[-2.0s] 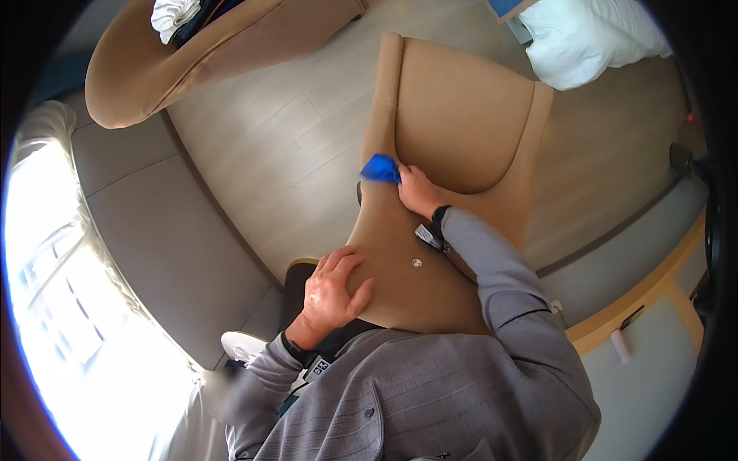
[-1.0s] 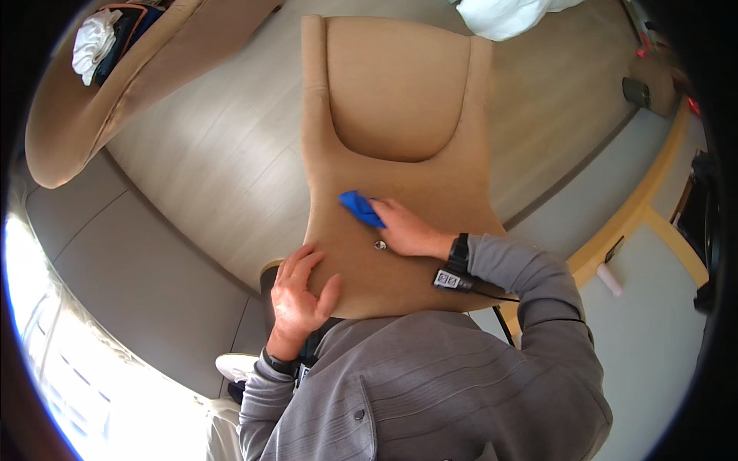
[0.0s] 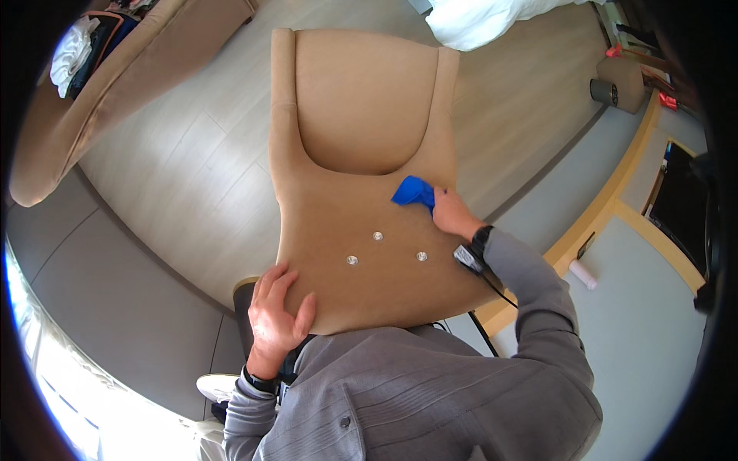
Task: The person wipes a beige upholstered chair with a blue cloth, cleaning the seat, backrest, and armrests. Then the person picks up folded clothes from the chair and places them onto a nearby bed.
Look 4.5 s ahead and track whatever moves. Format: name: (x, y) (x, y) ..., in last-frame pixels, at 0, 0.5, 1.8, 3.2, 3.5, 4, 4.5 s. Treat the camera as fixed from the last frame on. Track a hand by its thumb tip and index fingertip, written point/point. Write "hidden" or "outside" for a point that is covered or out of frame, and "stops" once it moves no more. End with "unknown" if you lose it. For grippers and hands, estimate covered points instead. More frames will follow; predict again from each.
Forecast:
blue cloth: (414, 192) (361, 198) (300, 162) (432, 152) (430, 180) (368, 212) (208, 266)
beige upholstered chair with crystal buttons: (363, 180) (364, 178) (367, 171) (377, 168) (343, 192) (289, 218) (241, 233)
left hand: (310, 299)/(293, 275) (310, 301)/(293, 277) (306, 305)/(291, 280) (303, 307)/(288, 283) (321, 301)/(302, 278) (311, 281)/(304, 254) (201, 266)/(222, 241)
right hand: (439, 206)/(438, 194) (380, 205)/(374, 201) (314, 179)/(312, 174) (437, 166)/(435, 147) (446, 192)/(442, 180) (382, 226)/(375, 218) (231, 302)/(204, 273)

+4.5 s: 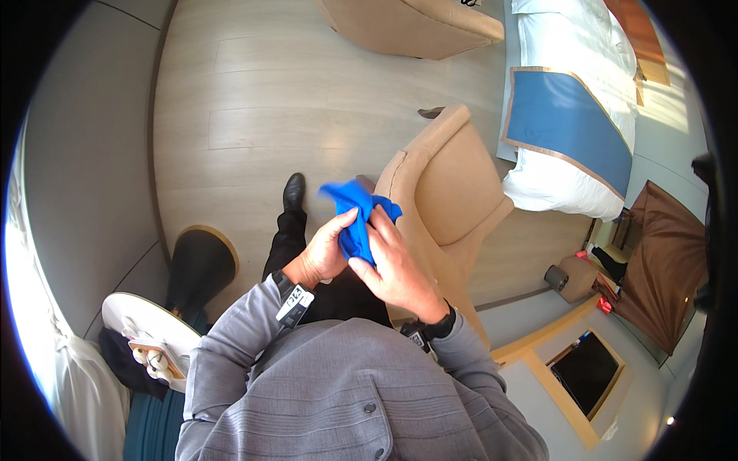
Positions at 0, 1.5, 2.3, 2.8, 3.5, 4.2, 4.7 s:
blue cloth: (360, 214) (396, 209) (390, 198) (396, 150) (398, 167) (391, 187) (398, 247)
beige upholstered chair with crystal buttons: (441, 225) (455, 218) (440, 213) (432, 220) (428, 226) stops
left hand: (355, 209)/(378, 206) (392, 218)/(392, 193) (393, 207)/(390, 193) (399, 154)/(394, 160) (398, 173)/(402, 172) (394, 194)/(394, 188) (403, 255)/(399, 241)
right hand: (357, 260)/(362, 219) (421, 315)/(435, 304) (433, 319)/(437, 311) (439, 334)/(442, 322) (452, 334)/(452, 322) (456, 321)/(466, 311) (454, 298)/(468, 294)

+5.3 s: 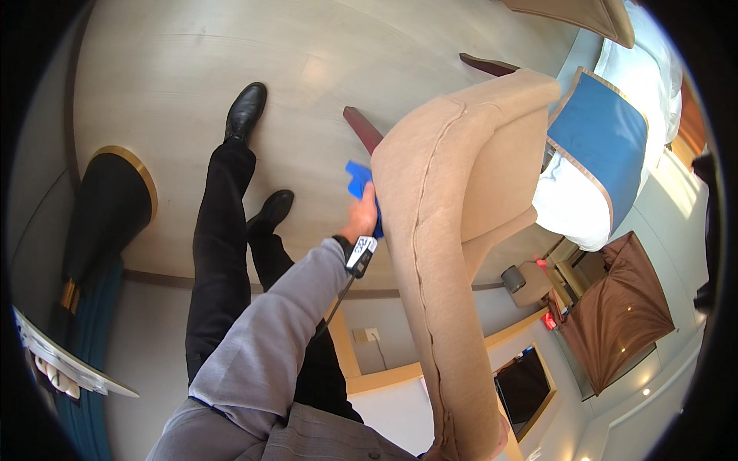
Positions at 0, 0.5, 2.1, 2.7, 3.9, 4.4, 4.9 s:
blue cloth: (361, 183) (412, 139) (338, 175) (525, 208) (561, 182) (580, 119) (533, 129)
beige upholstered chair with crystal buttons: (455, 230) (456, 231) (424, 249) (426, 241) stops
left hand: (369, 184)/(368, 192) (415, 151)/(409, 140) (383, 163)/(344, 153) (576, 205)/(527, 169) (578, 155)/(566, 152) (565, 56)/(537, 50) (459, 60)/(438, 61)
right hand: (495, 412)/(500, 392) (490, 414)/(489, 394) (447, 403)/(450, 404) (506, 301)/(485, 306) (573, 209)/(559, 180) (585, 145)/(575, 123) (516, 123)/(529, 124)

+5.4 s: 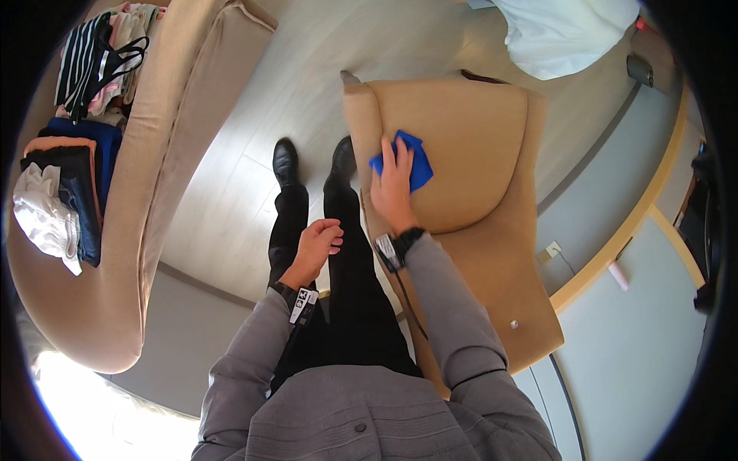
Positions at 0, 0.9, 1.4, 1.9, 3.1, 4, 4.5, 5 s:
blue cloth: (406, 161) (380, 122) (385, 200) (375, 125) (458, 239) (427, 260) (464, 350) (416, 339)
left hand: (336, 228)/(338, 223) (313, 236)/(317, 232) (309, 248)/(313, 243) (313, 249)/(318, 244) (305, 236)/(308, 230) (277, 185)/(280, 174) (298, 69)/(299, 70) (457, 263)/(467, 252)
right hand: (376, 170)/(385, 141) (344, 137)/(349, 129) (363, 219)/(368, 212) (351, 152)/(358, 146) (435, 262)/(443, 245) (403, 283)/(406, 276) (438, 354)/(447, 354) (406, 325)/(419, 326)

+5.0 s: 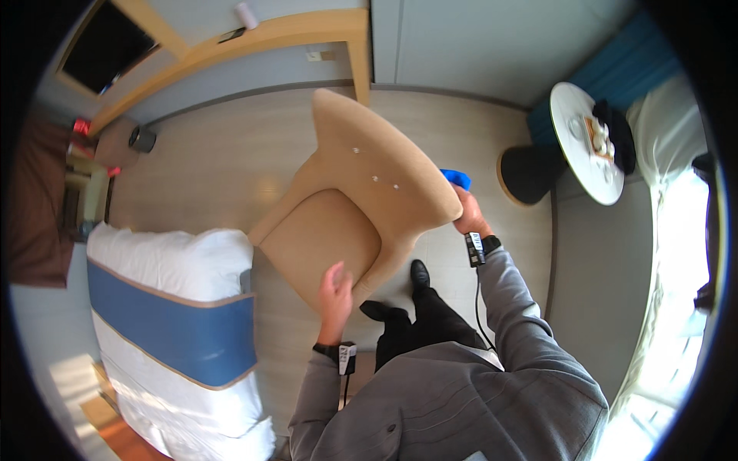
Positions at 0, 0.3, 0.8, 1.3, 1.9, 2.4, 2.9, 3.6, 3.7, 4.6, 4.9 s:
blue cloth: (455, 180) (425, 217) (399, 215) (389, 157) (382, 228) (396, 155) (387, 263) (416, 236) (418, 237) (333, 321) (358, 297)
beige upholstered chair with crystal buttons: (355, 207) (341, 198) (358, 193) (388, 198) (367, 186) (382, 195) (372, 204) (358, 203) (356, 201) (348, 203) (347, 209)
left hand: (348, 275)/(342, 264) (419, 194)/(416, 174) (413, 184)/(408, 173) (421, 184)/(421, 155) (419, 192)/(409, 177) (424, 184)/(422, 151) (419, 187)/(404, 174) (413, 180)/(409, 169) (415, 181)/(410, 167) (422, 170)/(417, 151) (421, 161)/(415, 144)
right hand: (445, 205)/(441, 189) (410, 228)/(408, 218) (395, 226)/(392, 226) (387, 181)/(379, 167) (369, 219)/(367, 224) (401, 181)/(392, 166) (383, 258)/(379, 263) (408, 235)/(407, 233) (409, 232)/(409, 229) (341, 311)/(334, 314) (366, 290)/(358, 291)

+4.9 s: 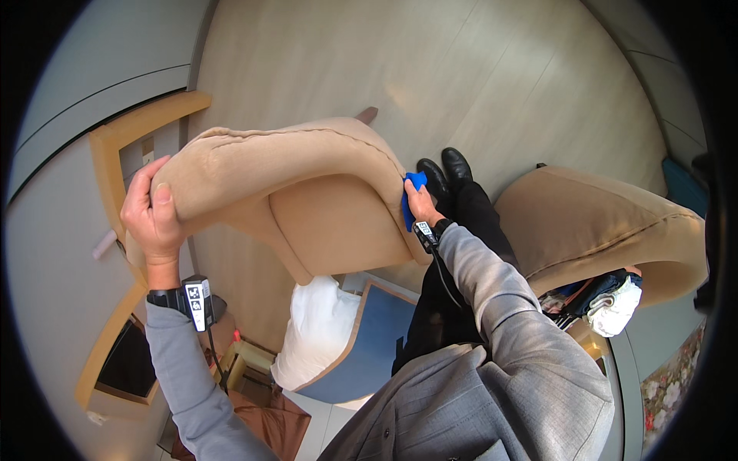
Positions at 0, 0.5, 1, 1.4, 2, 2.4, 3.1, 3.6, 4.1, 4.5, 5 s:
blue cloth: (413, 194) (414, 206) (419, 217) (437, 232) (358, 265) (397, 240) (403, 238) (419, 144) (384, 174) (477, 159) (385, 200)
beige upholstered chair with crystal buttons: (288, 187) (307, 180) (291, 192) (287, 186) (276, 172) (296, 231) (283, 182) (280, 158) (293, 119) (300, 106) (300, 99)
left hand: (164, 183)/(162, 161) (149, 197)/(154, 173) (128, 173)/(140, 155) (123, 134)/(121, 105) (99, 130)/(96, 106) (185, 178)/(132, 163) (305, 265)/(297, 262) (318, 232)/(306, 230) (352, 156)/(327, 136) (342, 158)/(318, 139) (337, 158)/(311, 141)
right hand: (407, 184)/(408, 186) (406, 197)/(410, 202) (417, 207)/(419, 217) (438, 227)/(430, 232) (367, 257)/(358, 260) (399, 248)/(408, 240) (407, 239)/(414, 236) (423, 147)/(434, 137) (395, 193)/(397, 187) (466, 162)/(472, 159) (385, 198)/(378, 201)

